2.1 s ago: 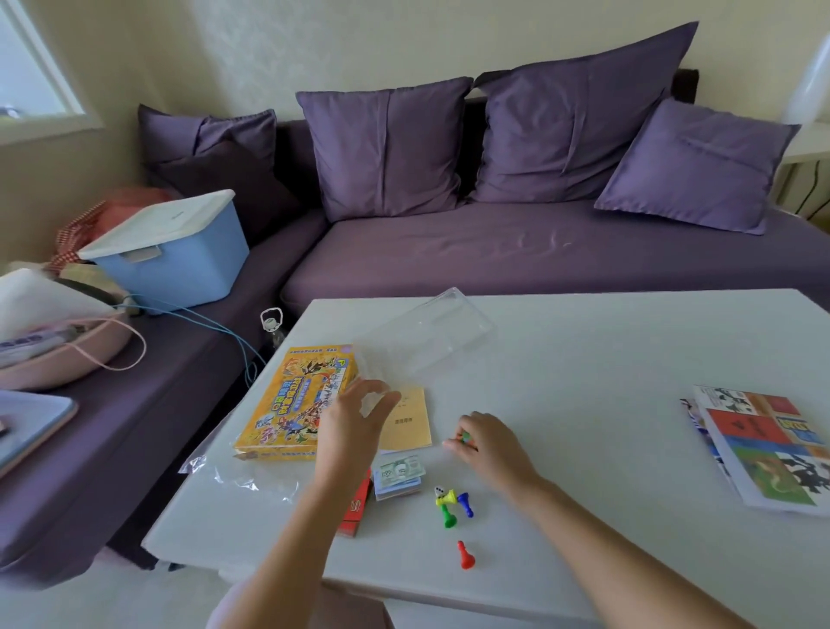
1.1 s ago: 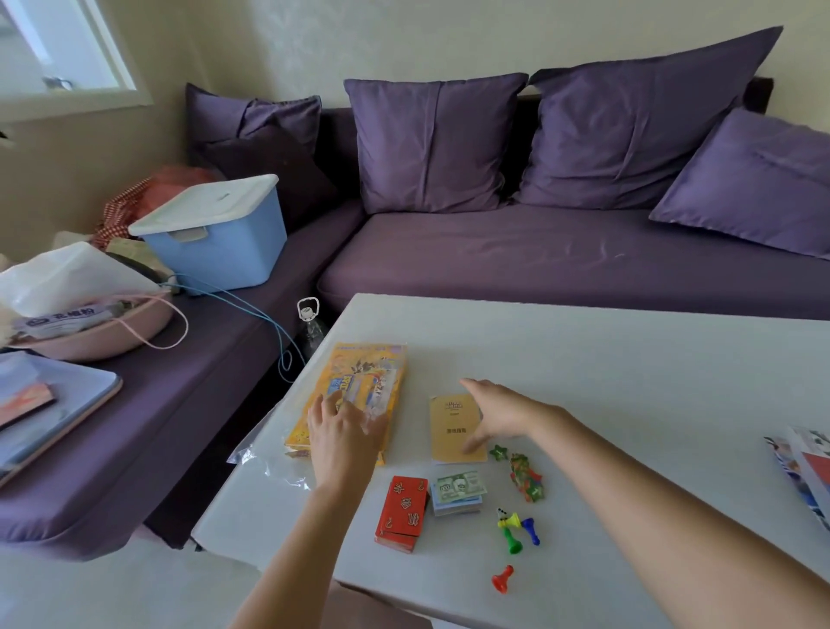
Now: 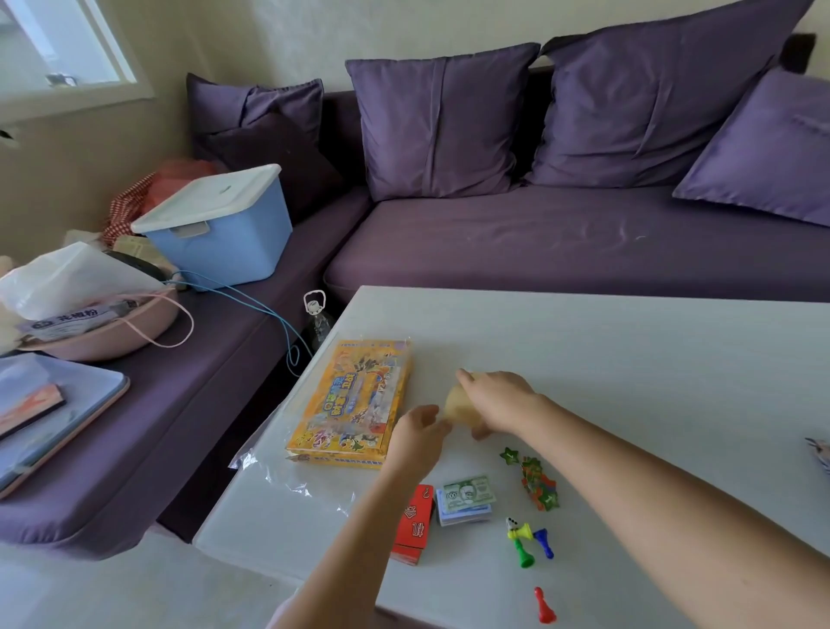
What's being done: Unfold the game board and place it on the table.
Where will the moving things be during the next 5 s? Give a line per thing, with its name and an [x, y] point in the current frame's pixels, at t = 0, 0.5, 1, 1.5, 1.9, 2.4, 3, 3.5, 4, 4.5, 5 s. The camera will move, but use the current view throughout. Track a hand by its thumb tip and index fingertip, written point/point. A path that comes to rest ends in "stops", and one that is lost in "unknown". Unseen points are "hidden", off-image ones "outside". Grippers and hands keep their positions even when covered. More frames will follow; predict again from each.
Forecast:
yellow rule booklet: [460, 403] [479, 390] [363, 366] [350, 381] stops
green and red star tokens: [536, 481] [536, 481] [536, 481] [498, 451] [466, 442] stops
folding paper game board: [820, 454] [820, 454] [820, 454] [820, 454] [820, 454] outside outside outside outside outside outside
left hand: [447, 420]/[434, 408] [471, 382]/[473, 394] [343, 366]/[350, 367] [466, 501]/[457, 430] [486, 476]/[468, 436] [741, 502]/[721, 501] outside outside outside outside [807, 280]/outside
right hand: [472, 431]/[463, 370] [486, 405]/[467, 372] [545, 512]/[535, 430] [508, 480]/[495, 442] [488, 429]/[482, 405] [827, 466]/outside outside outside outside outside outside

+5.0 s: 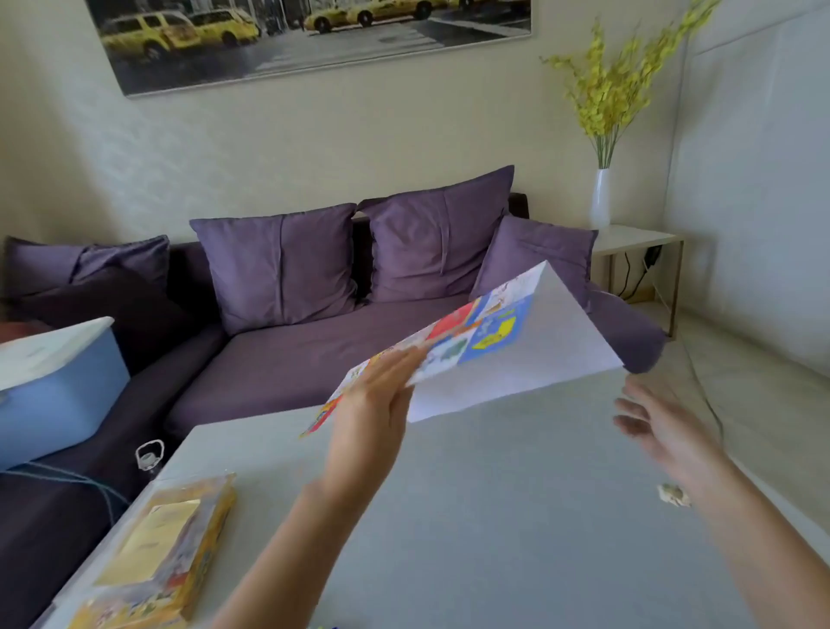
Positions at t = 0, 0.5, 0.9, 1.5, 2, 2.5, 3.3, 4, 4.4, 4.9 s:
folding paper game board: [480, 353] [483, 489] [507, 512] [494, 501] [492, 488] stops
left hand: [401, 376]/[418, 349] [528, 599]/[537, 553] [557, 564]/[529, 510] [514, 538]/[479, 489] [504, 519]/[479, 470] [500, 522]/[485, 487] [355, 574]/[340, 575] outside outside outside
right hand: [625, 370]/[617, 383] [593, 478]/[575, 469] [643, 511]/[613, 494] [630, 487]/[619, 456] [687, 531]/[675, 517] [785, 592]/[764, 562] [436, 622]/outside outside/[244, 584] outside/[270, 606] outside/[258, 617]

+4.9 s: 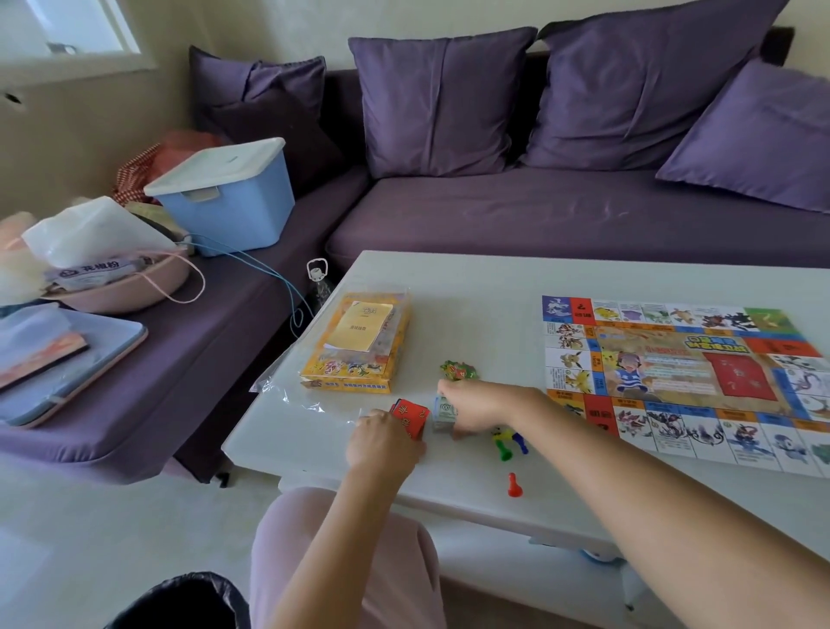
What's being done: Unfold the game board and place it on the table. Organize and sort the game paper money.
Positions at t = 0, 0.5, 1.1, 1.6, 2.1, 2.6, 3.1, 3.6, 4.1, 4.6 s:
stack of paper money: [444, 411] [560, 361] [559, 377] [564, 373] [584, 385] [607, 393] [573, 408] [533, 423] [531, 432] [512, 436]
red card deck: [409, 418] [393, 431] stops
left hand: [414, 444]/[380, 427] [570, 469]/[549, 416] [497, 396]/[493, 399] [462, 360]/[464, 362] [456, 357]/[450, 358] [454, 358]/[436, 354] [606, 408]/[587, 426] [530, 427]/[539, 432] [540, 425]/[569, 430] [535, 443]/[536, 434]
right hand: [453, 430]/[450, 405] [532, 372]/[540, 360] [550, 378]/[558, 364] [555, 370]/[560, 362] [575, 382]/[582, 372] [596, 393]/[603, 387] [561, 407]/[589, 395] [543, 422]/[544, 387] [539, 428]/[553, 427] [536, 433]/[544, 437]

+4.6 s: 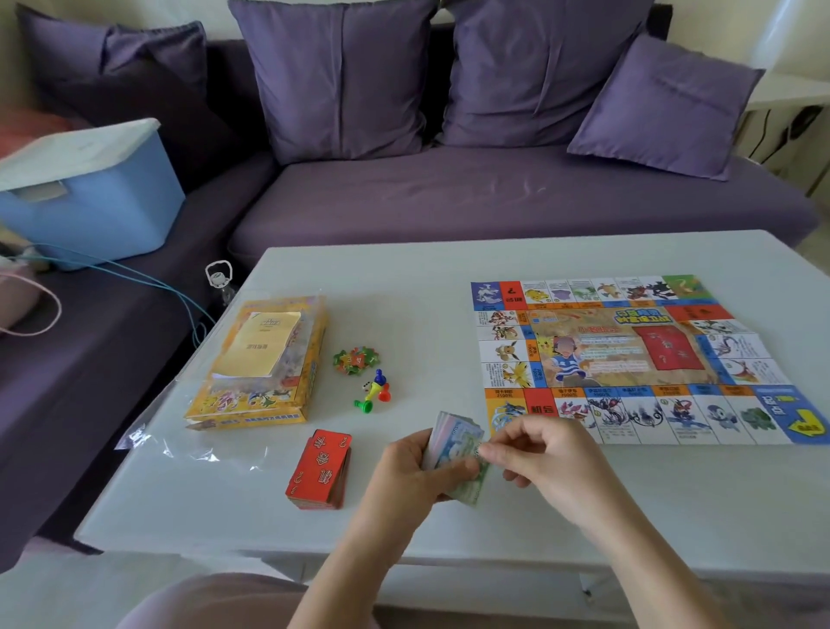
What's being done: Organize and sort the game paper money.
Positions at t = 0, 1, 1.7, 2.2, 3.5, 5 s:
stack of paper money: [453, 450] [377, 412] [369, 411] [388, 419] [360, 412] [337, 410]
green paper banknote: [469, 469] [432, 452] [422, 456] [408, 464] stops
blue paper banknote: hidden [382, 412] [373, 412] [400, 423] [435, 511] [411, 495]
pink paper banknote: hidden hidden hidden hidden [364, 414] [341, 412]
left hand: [477, 464]/[477, 451] [385, 409]/[401, 399] [374, 407]/[387, 397] [400, 419]/[404, 401] [366, 405]/[377, 396] [341, 402]/[355, 393]
right hand: [477, 451]/[486, 455] [457, 450]/[475, 479] [482, 541]/[431, 476] [449, 461]/[439, 444] [434, 493]/[435, 487] [415, 493]/[404, 468]

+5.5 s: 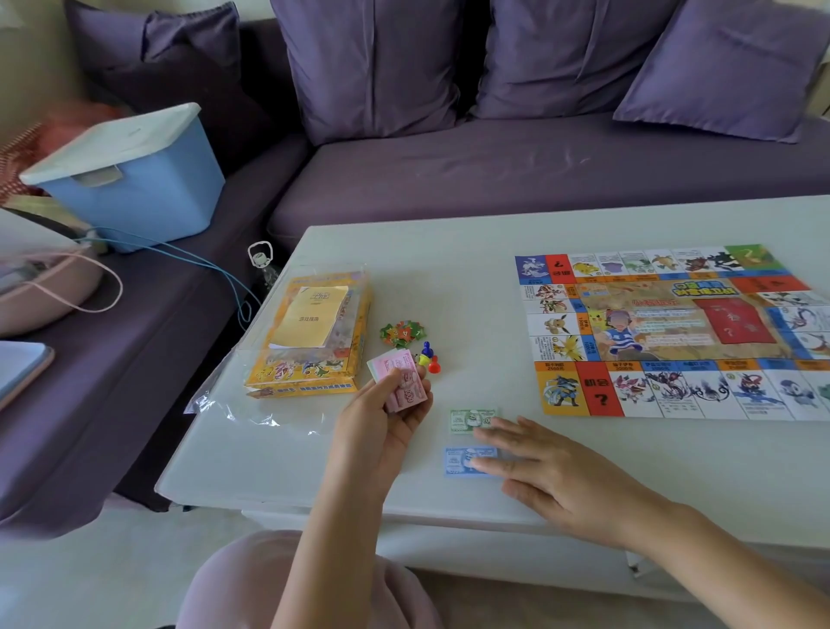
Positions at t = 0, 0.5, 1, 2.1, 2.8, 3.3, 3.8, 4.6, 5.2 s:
stack of paper money: [398, 379] [407, 381] [422, 391] [436, 388] [439, 390] [438, 395] [394, 384] [396, 387] [400, 391]
blue paper banknote: [469, 460] [472, 478] stops
pink paper banknote: [402, 380] [411, 383] [427, 393] [474, 392] [477, 393] [482, 390] [478, 437] [471, 441] [469, 439]
left hand: [402, 370]/[414, 361] [411, 374]/[422, 366] [429, 388]/[438, 376] [452, 386]/[464, 376] [466, 395]/[469, 375] [469, 400]/[467, 382] [415, 377]/[415, 363] [417, 379]/[418, 363] [411, 376]/[425, 367]
right hand: [499, 477]/[471, 453] [499, 496]/[477, 477] [501, 424]/[487, 415] [478, 391]/[473, 389] [476, 394]/[485, 389] [481, 387]/[482, 384] [470, 444]/[469, 427] [465, 443]/[457, 429] [464, 441]/[455, 423]

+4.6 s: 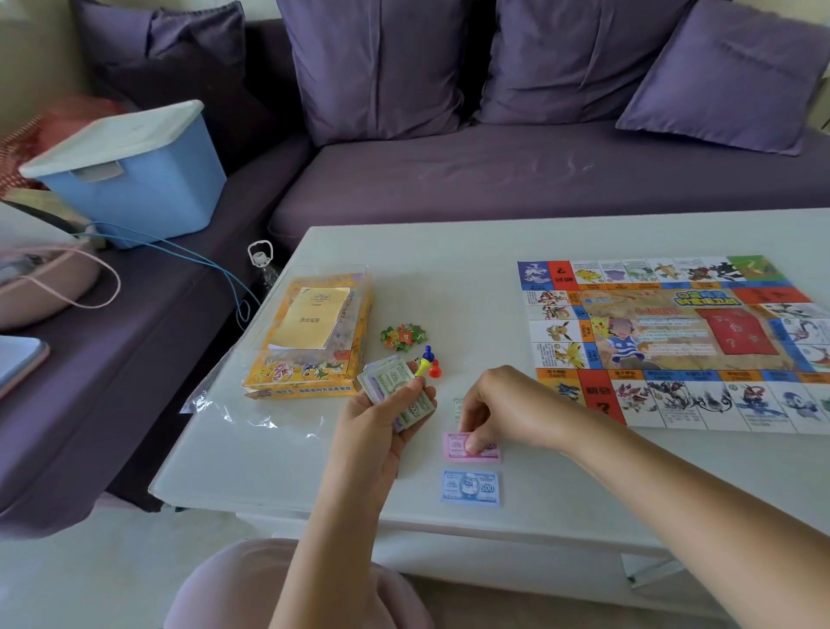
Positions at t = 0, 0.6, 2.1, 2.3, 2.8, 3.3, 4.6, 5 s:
stack of paper money: [397, 392] [401, 396] [408, 396] [411, 398] [433, 395] [415, 402] [421, 406] [422, 406]
green paper banknote: [459, 411] hidden [469, 410] [477, 410] [477, 410] [477, 410] hidden hidden
green paper banknote: [403, 393] [405, 397] [412, 398] [415, 399] [448, 382] [474, 396] [467, 406] [471, 404]
left hand: [419, 383]/[420, 367] [412, 380]/[427, 372] [404, 387]/[422, 368] [414, 395]/[429, 370] [445, 388]/[453, 372] [419, 404]/[422, 385] [423, 407]/[429, 391] [425, 407]/[433, 393]
right hand: [465, 449]/[457, 434] [464, 447]/[455, 429] [474, 408]/[477, 394] [474, 367]/[476, 380] [466, 380]/[469, 376] [480, 383]/[479, 383] [464, 413]/[454, 389] [481, 416]/[458, 391]

